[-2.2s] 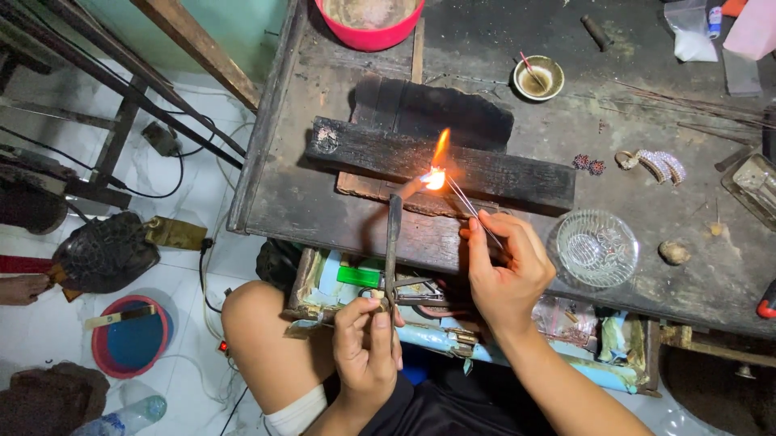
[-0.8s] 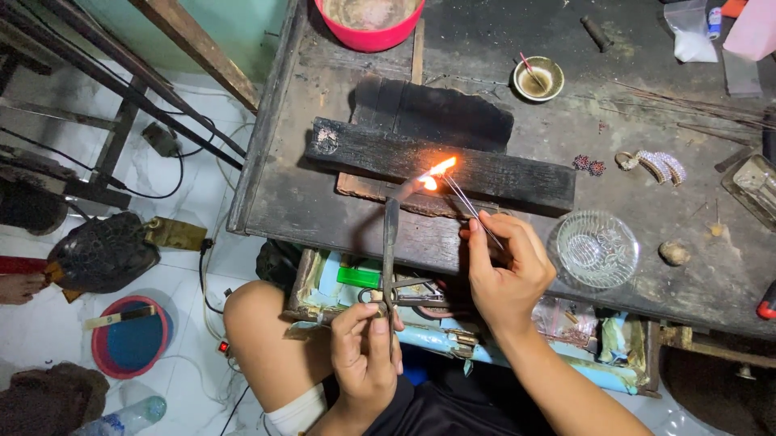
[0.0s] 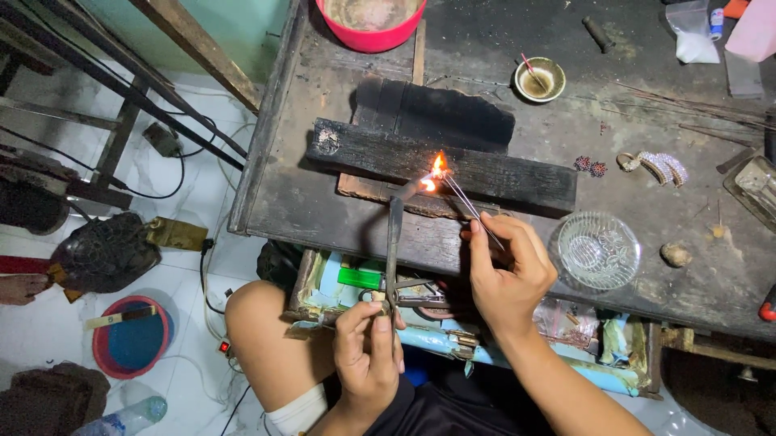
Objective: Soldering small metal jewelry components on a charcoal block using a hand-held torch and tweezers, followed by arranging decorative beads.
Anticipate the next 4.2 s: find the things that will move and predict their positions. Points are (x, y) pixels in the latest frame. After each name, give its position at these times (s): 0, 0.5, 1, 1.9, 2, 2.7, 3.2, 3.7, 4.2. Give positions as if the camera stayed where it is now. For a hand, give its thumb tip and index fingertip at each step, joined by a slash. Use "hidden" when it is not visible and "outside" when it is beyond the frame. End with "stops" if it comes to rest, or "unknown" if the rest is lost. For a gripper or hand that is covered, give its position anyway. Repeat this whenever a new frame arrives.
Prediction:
metal tweezers: (474, 212) (478, 214) (477, 213) (479, 216) (479, 217) (480, 217) (477, 219) (481, 221) (502, 267)
right hand: (477, 227)/(484, 222) (479, 227)/(486, 222) (480, 227)/(488, 220) (480, 230)/(486, 223) (480, 230)/(488, 223) (481, 231)/(490, 225) (479, 231)/(487, 226) (482, 234)/(489, 229) (506, 285)/(517, 279)

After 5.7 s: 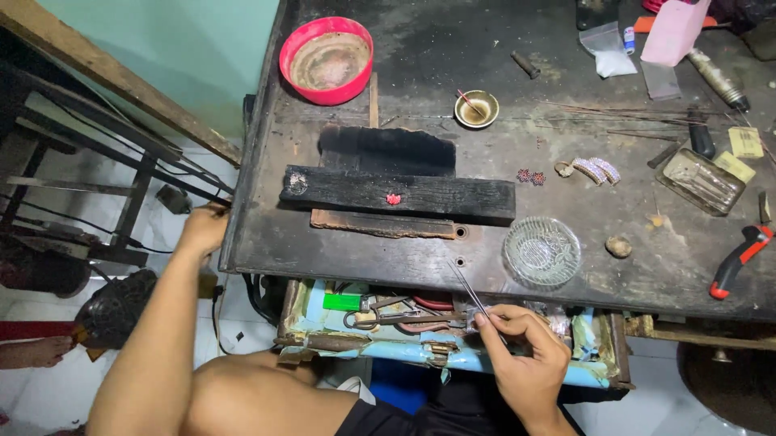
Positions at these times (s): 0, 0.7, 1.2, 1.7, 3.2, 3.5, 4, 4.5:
metal tweezers: (478, 303) (379, 223) (349, 195) (356, 188) stops
left hand: (236, 213)/(232, 218) (384, 244)/(383, 251) (334, 202)/(341, 186) (351, 194)/(357, 182) (339, 191)/(344, 183) stops
right hand: (480, 321)/(496, 337) (384, 284)/(385, 266) (395, 361)/(394, 358) stops

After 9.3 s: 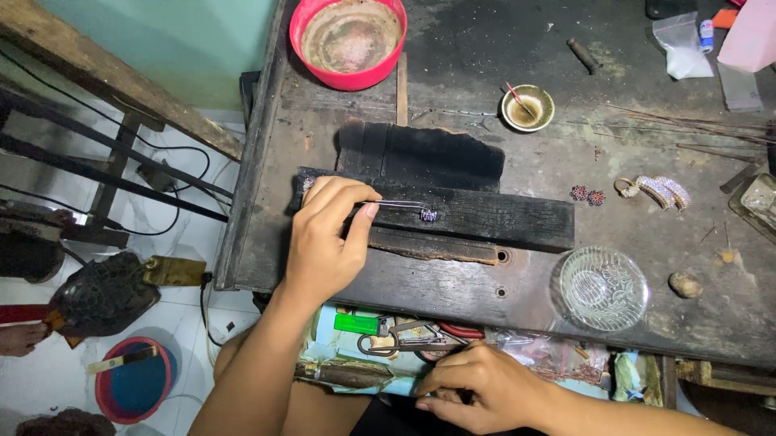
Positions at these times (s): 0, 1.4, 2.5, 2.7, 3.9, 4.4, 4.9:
metal tweezers: (383, 202) (440, 308) (387, 302) (386, 302) (389, 304) (354, 276) (369, 225)
clear patterned glass dish: (601, 288) (564, 302) (433, 289) (434, 289) (436, 289) (453, 298) (663, 258)
left hand: (371, 211)/(376, 201) (446, 314)/(445, 302) (397, 307)/(394, 297) (396, 307)/(396, 299) (398, 307)/(398, 299) (371, 278)/(369, 269) (376, 231)/(375, 218)
right hand: (427, 406)/(422, 403) (538, 343)/(582, 261) (420, 337)/(456, 258) (422, 334)/(456, 257) (422, 332)/(456, 257) (441, 343)/(473, 264) (633, 277)/(709, 240)

